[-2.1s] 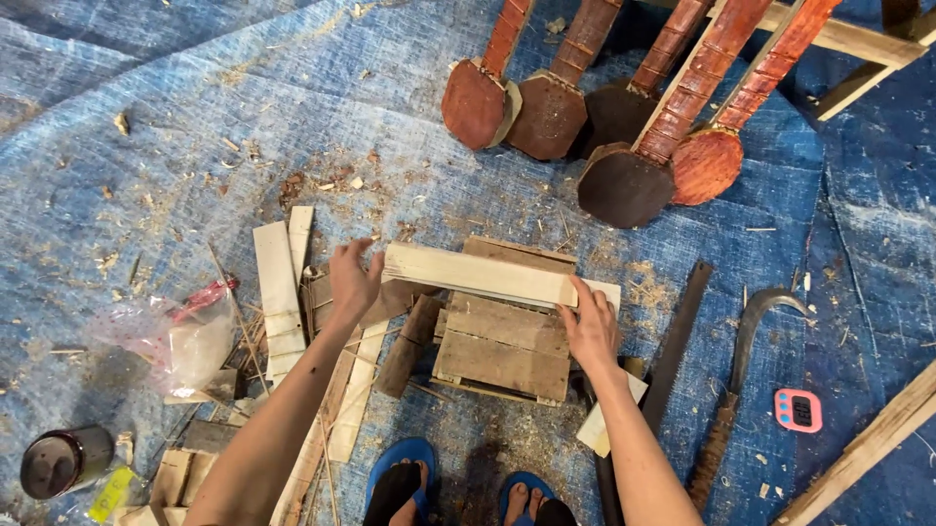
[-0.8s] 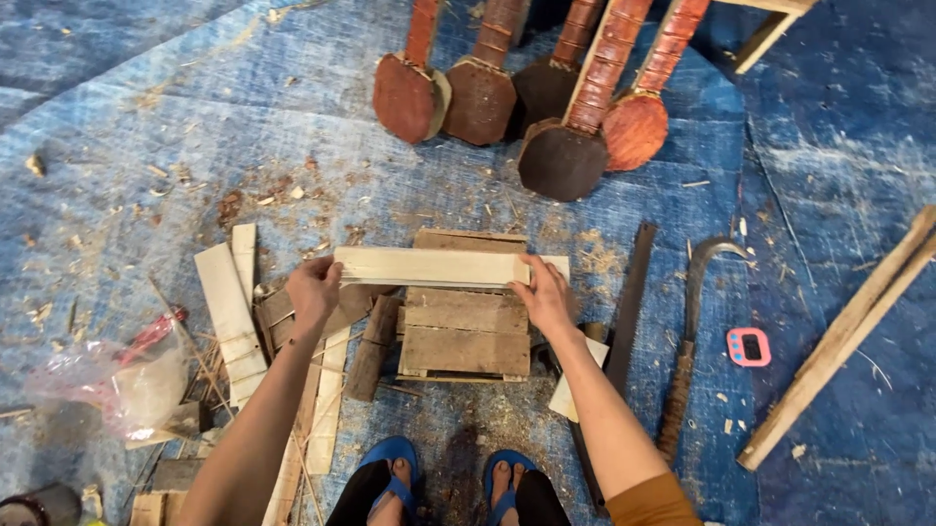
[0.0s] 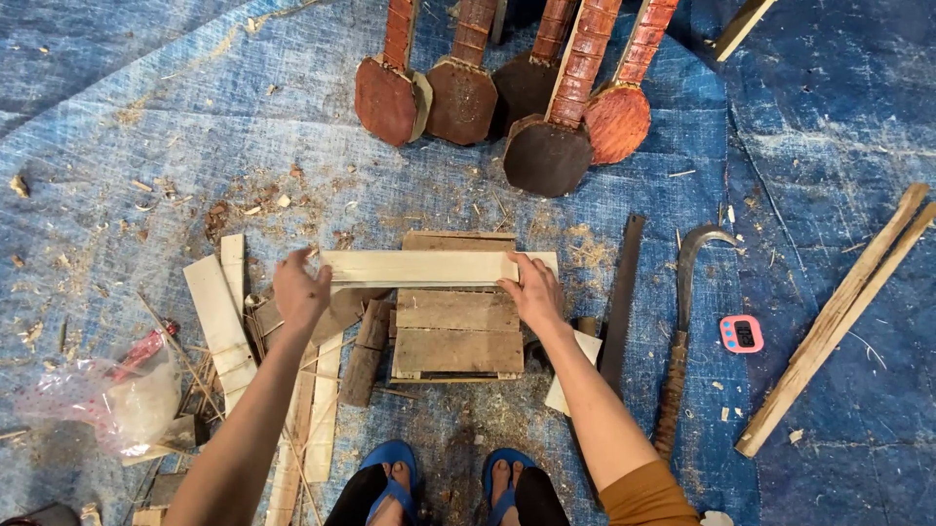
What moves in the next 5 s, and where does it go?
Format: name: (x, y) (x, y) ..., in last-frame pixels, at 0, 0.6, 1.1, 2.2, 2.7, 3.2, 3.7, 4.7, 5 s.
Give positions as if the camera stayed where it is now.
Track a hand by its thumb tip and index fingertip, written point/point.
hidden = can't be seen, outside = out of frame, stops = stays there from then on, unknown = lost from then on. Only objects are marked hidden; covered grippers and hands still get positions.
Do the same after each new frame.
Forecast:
shorter pale wooden plank: (418, 266) (421, 264) (399, 231) (399, 231) (399, 231) (399, 231) (396, 257) stops
longer pale wooden plank: (439, 272) (441, 271) (426, 242) (426, 242) (426, 242) (426, 242) (424, 267) stops
small wooden stool: (458, 313) (458, 313) (458, 313) (458, 283) (459, 303) (465, 325) (458, 317) stops
left hand: (328, 267)/(310, 253) (432, 287)/(451, 255) (398, 293)/(381, 278) (428, 291)/(393, 270) (437, 306)/(408, 286) (440, 329)/(408, 305) (337, 244)/(334, 236) (341, 266)/(336, 264) (335, 266)/(337, 260)
right hand: (501, 282)/(510, 256) (500, 283)/(509, 257) (514, 324)/(541, 312) (500, 287)/(529, 277) (495, 313)/(521, 307) (507, 327)/(542, 326) (477, 294)/(484, 261) (477, 285)/(478, 251) (477, 287)/(481, 254)

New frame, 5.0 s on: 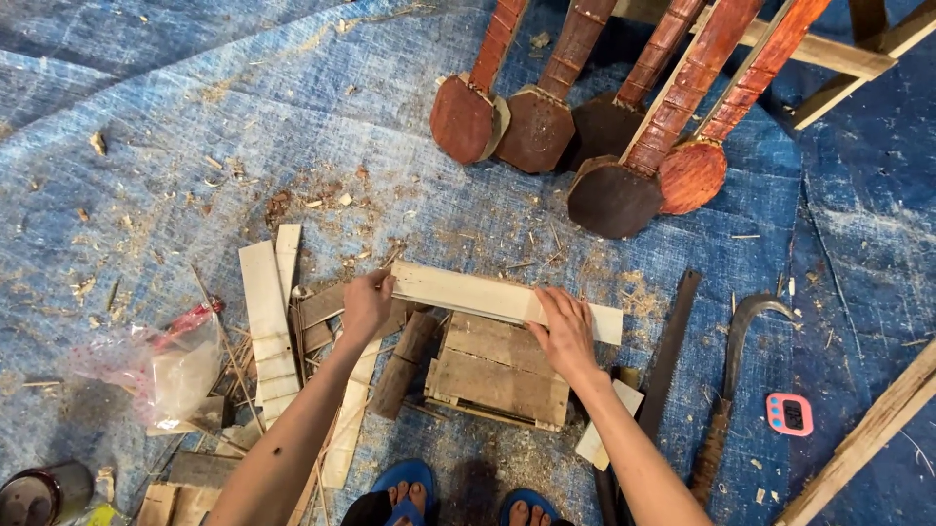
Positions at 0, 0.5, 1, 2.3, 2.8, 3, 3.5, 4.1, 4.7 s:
shorter pale wooden plank: (484, 294) (483, 295) (503, 298) (503, 296) (496, 294) stops
right hand: (527, 325)/(537, 292) (521, 325)/(532, 295) (599, 324)/(612, 322) (562, 329)/(576, 303) (556, 325)/(569, 305) (554, 326)/(567, 305) (553, 331)/(566, 306) (553, 332)/(565, 310) (598, 332)/(606, 334)

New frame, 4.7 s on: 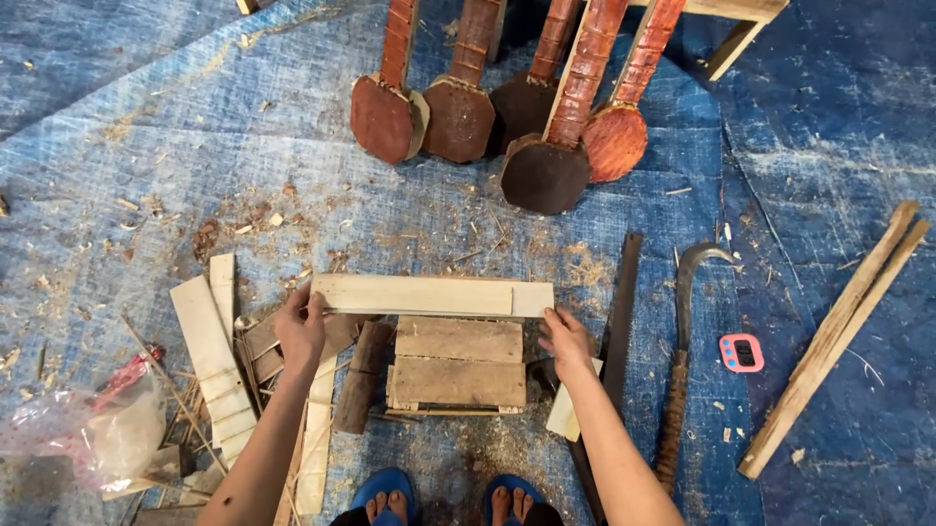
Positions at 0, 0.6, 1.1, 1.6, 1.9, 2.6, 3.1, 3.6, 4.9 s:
hand saw with black handle: (614, 358) (614, 358) (614, 358) (614, 358) (614, 358) (614, 358) (615, 364) (616, 362) (639, 382)
left hand: (315, 293)/(312, 282) (317, 295)/(312, 283) (321, 298)/(318, 287) (329, 298)/(325, 286) (323, 301)/(308, 272) (492, 314)/(494, 279) (490, 305)/(499, 275) (491, 307)/(501, 275) (472, 298)/(489, 281)
right hand: (546, 309)/(556, 309) (541, 305)/(555, 309) (504, 315)/(521, 288) (505, 317)/(515, 289) (503, 316)/(513, 289) (510, 317)/(518, 287) (597, 472)/(627, 462) (601, 467)/(636, 455) (615, 482)/(637, 466)

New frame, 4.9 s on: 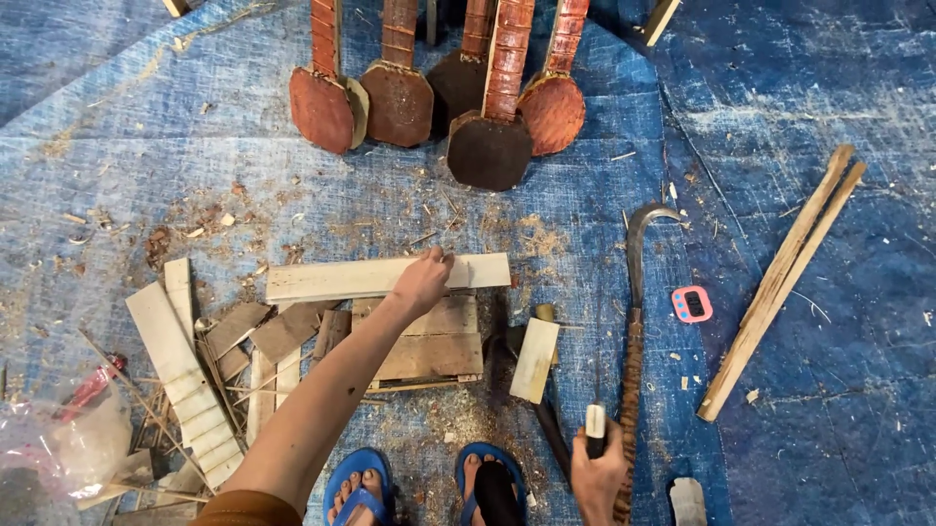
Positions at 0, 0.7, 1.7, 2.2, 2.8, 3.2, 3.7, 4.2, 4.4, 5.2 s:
shorter pale wooden plank: (369, 278) (364, 295) (362, 293) (364, 295) (363, 298) (361, 299) (365, 291) stops
longer pale wooden plank: (389, 279) (384, 294) (383, 292) (384, 295) (383, 298) (383, 298) (385, 291) stops
hand saw with black handle: (597, 343) (485, 333) (482, 323) (570, 346) (561, 349) (565, 333) stops
left hand: (430, 277)/(445, 259) (433, 282)/(438, 269) (432, 281)/(437, 265) (441, 285)/(437, 265) (435, 284)/(435, 263) (441, 286)/(436, 268) (347, 271)/(339, 242) (264, 323)/(265, 320) (285, 326)/(276, 319) (271, 305)/(268, 300)
right hand: (577, 437)/(597, 421) (510, 444)/(517, 432) (499, 415)/(508, 404) (557, 449)/(579, 445) (540, 451)/(578, 419) (463, 327)/(457, 306) (457, 330)/(444, 275) (461, 321)/(446, 272) stops

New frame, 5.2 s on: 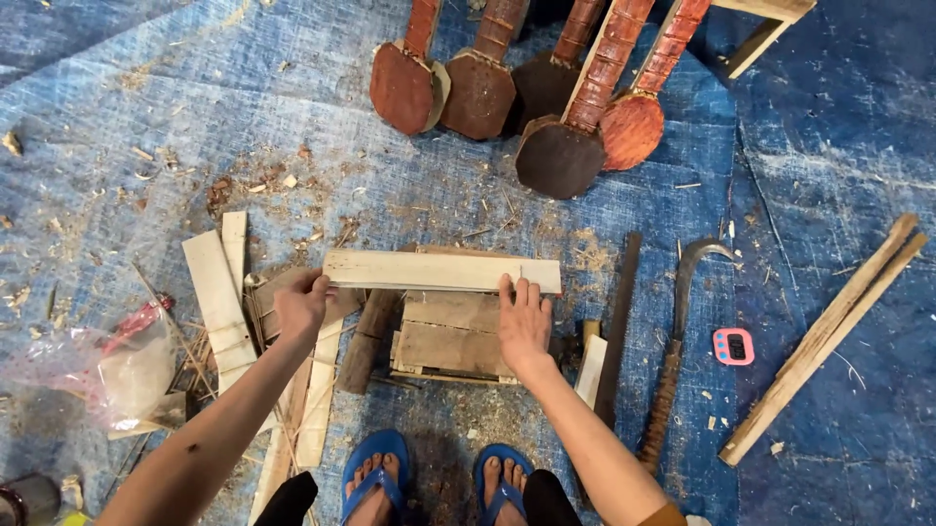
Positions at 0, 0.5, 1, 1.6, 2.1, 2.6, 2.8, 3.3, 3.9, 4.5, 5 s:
left hand: (330, 274)/(326, 269) (330, 274)/(324, 267) (335, 275)/(332, 264) (326, 273)/(325, 260) (325, 271)/(322, 260) (330, 272)/(327, 262) (328, 271)/(325, 261) (327, 273)/(324, 265) (327, 272)/(320, 255) (485, 284)/(492, 259) (487, 288)/(498, 258)
right hand: (517, 321)/(507, 277) (508, 330)/(506, 276) (509, 328)/(507, 278) (510, 327)/(507, 277) (509, 326)/(506, 275) (515, 324)/(509, 274) (515, 325)/(509, 274) (519, 329)/(510, 274) (521, 332)/(512, 276) (520, 323)/(507, 278) (600, 404)/(613, 392)

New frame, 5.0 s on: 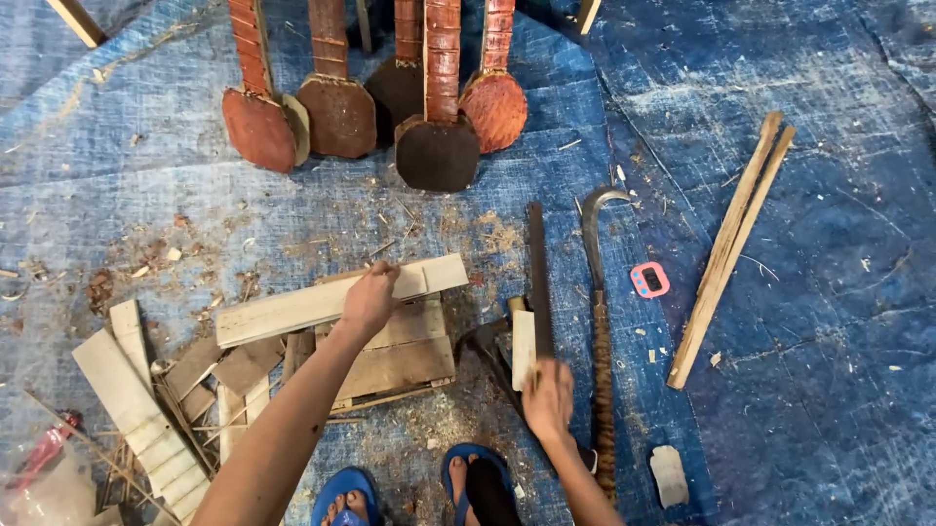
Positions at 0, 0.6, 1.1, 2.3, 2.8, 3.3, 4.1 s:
hand saw with black handle: (544, 339) (546, 335) (578, 311) (452, 325) (447, 330) (450, 331) (451, 311)
right hand: (532, 379)/(538, 364) (542, 419)/(566, 401) (571, 429)/(577, 399) (481, 435)/(488, 407) (477, 434)/(485, 407) (479, 433)/(485, 410) (467, 406)/(476, 380)

